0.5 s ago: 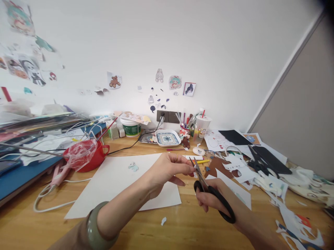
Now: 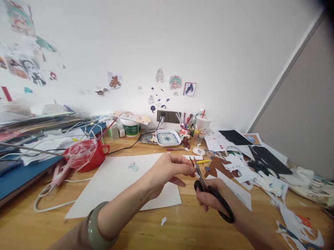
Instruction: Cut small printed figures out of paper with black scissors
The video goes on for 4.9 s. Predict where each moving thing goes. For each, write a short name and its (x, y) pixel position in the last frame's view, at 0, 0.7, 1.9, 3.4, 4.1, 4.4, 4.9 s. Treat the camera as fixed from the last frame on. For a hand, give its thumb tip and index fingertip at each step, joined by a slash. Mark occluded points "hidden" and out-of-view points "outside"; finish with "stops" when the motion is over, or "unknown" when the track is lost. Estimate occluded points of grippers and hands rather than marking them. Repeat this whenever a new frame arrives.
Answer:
small printed paper figure: (195, 171) (191, 170) (191, 165) (192, 164) (192, 164) (192, 164) (190, 162)
left hand: (197, 170)/(194, 171) (194, 168)/(193, 170) (193, 164)/(190, 165) (194, 163)/(193, 165) (196, 163)/(192, 166) (195, 162)/(193, 166) (193, 159)/(191, 163)

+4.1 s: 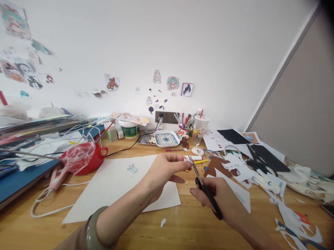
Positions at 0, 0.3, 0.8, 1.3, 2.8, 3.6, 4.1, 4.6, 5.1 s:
black-handled scissors: (202, 185) (202, 186) (202, 184) (212, 179) (214, 177) (213, 176) (213, 177) (209, 176) (202, 187)
small printed paper figure: (190, 165) (189, 165) (188, 162) (193, 178) (197, 173) (196, 173) (197, 175) (191, 164) (189, 160)
left hand: (193, 163)/(190, 166) (192, 163)/(190, 166) (190, 159)/(189, 163) (196, 182)/(196, 183) (194, 171)/(194, 173) (194, 170)/(194, 172) (195, 171)/(194, 174) (189, 160)/(188, 163) (187, 157)/(186, 160)
right hand: (192, 189)/(205, 199) (191, 190)/(205, 200) (191, 188)/(201, 202) (196, 182)/(197, 184) (199, 179)/(200, 180) (198, 179)/(199, 180) (198, 181)/(201, 182) (197, 179)/(202, 185) (189, 193)/(195, 202)

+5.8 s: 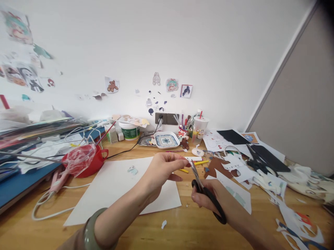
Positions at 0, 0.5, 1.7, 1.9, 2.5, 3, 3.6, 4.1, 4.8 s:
left hand: (189, 160)/(188, 164) (189, 161)/(187, 164) (188, 160)/(186, 163) (188, 160)/(186, 163) (193, 166)/(193, 168) (192, 165)/(193, 168) (192, 164)/(192, 169) (192, 164)/(193, 169) (193, 167)/(193, 170)

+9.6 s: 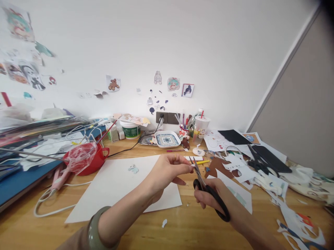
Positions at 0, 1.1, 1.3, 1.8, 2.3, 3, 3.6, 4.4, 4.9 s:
left hand: (194, 166)/(190, 169) (199, 173)/(193, 173) (202, 173)/(194, 173) (199, 172)/(193, 172) (192, 162)/(189, 162) (196, 164)/(193, 167) stops

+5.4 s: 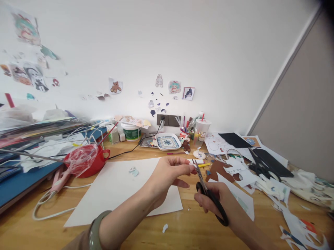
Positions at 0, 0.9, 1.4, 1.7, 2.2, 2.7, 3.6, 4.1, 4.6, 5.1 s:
black-handled scissors: (205, 190) (204, 189) (204, 190) (205, 191) (205, 193) (205, 191) (211, 183) (216, 183) (212, 186) (212, 182)
small printed paper figure: (194, 167) (194, 166) (193, 166) (192, 164) (190, 167) (190, 166) (194, 171) (199, 190) (199, 195) (197, 195)
left hand: (196, 167)/(193, 170) (196, 169)/(194, 170) (195, 167)/(194, 169) (193, 165)/(192, 167) (195, 170)/(191, 173) (192, 168)/(190, 169) (195, 175)/(192, 174) (196, 193)/(198, 191) (194, 196)/(197, 196) (194, 195)/(196, 196)
right hand: (193, 194)/(206, 205) (192, 192)/(205, 204) (192, 193)/(205, 205) (192, 195)/(204, 207) (193, 197)/(204, 210) (193, 194)/(204, 210) (198, 186)/(205, 201) (200, 187)/(200, 192) (201, 193)/(202, 199) (200, 185)/(203, 191)

